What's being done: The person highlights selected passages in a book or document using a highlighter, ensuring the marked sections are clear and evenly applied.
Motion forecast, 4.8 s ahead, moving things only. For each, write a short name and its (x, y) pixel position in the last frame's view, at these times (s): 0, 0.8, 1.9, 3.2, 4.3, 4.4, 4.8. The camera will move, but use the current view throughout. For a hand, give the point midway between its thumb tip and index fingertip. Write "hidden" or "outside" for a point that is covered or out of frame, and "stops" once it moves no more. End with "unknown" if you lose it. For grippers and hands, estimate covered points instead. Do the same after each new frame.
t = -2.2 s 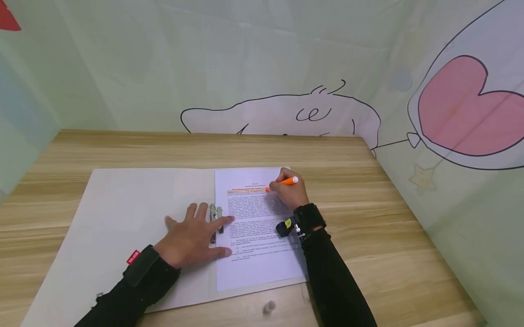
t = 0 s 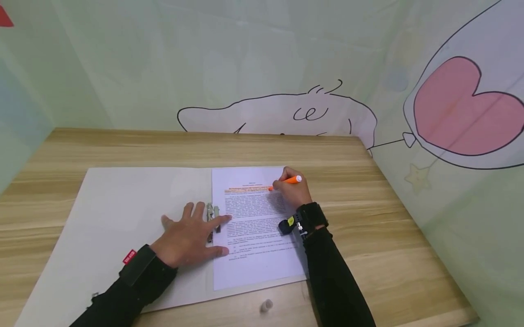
orange highlighter: (287, 183) (290, 182) (292, 181) (297, 181) (297, 183) stops
right hand: (269, 184) (271, 183) (274, 183) (278, 182) stops

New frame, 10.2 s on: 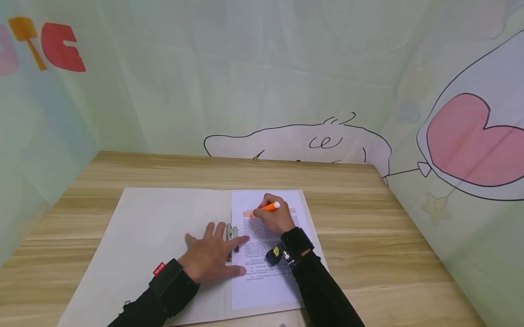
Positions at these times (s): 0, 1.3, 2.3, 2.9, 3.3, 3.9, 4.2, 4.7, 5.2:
orange highlighter: (265, 209) (269, 209) (271, 209) (271, 209) (270, 209) (272, 209) (274, 209) stops
right hand: (248, 211) (253, 210) (254, 210) (254, 210) (253, 211) (256, 210) stops

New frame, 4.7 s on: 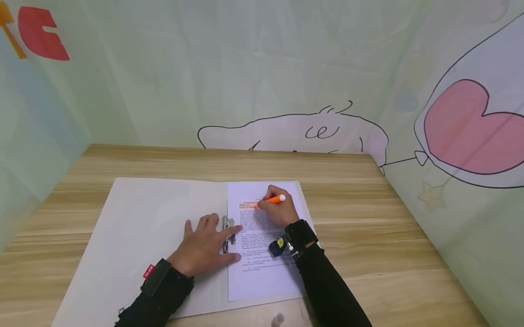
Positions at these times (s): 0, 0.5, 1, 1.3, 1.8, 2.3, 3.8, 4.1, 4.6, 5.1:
orange highlighter: (271, 201) (273, 201) (274, 201) (277, 201) (276, 200) (277, 201) (278, 199) (279, 200) stops

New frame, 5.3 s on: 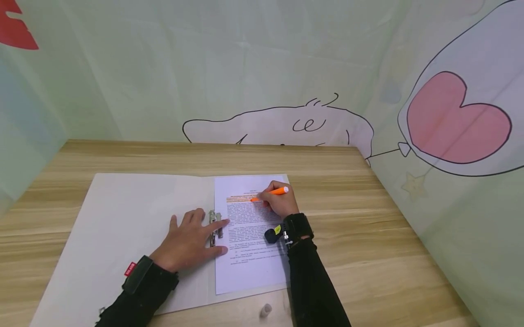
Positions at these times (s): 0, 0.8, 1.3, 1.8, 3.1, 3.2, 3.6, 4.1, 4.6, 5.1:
orange highlighter: (271, 193) (272, 194) (274, 193) (276, 192) (282, 193) (283, 193) (283, 193) (287, 191) (303, 190) (304, 189)
left hand: (219, 235) (218, 235) (217, 233) (217, 233) (217, 232) (217, 232) (217, 232) (217, 232) (217, 233) (234, 241)
right hand: (252, 196) (253, 195) (255, 195) (257, 195) (263, 194) (264, 195) (265, 194) (269, 192) (287, 187) (287, 185)

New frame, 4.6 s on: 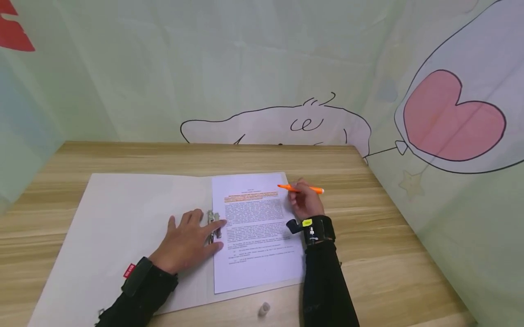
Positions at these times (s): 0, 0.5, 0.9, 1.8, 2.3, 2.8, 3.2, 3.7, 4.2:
orange highlighter: (300, 189) (302, 188) (301, 188) (302, 187) (303, 188) (306, 187) (310, 186) (313, 187) (314, 186)
printed white page: (254, 230) (254, 230) (254, 230) (256, 226) (256, 225) (256, 217) (256, 218) (258, 226) (256, 227)
left hand: (215, 232) (232, 241) (254, 270) (256, 261) (259, 260) (256, 251) (263, 258) (264, 258) (267, 271)
right hand: (285, 187) (285, 185) (284, 184) (286, 184) (287, 184) (289, 183) (294, 184) (298, 184) (299, 183)

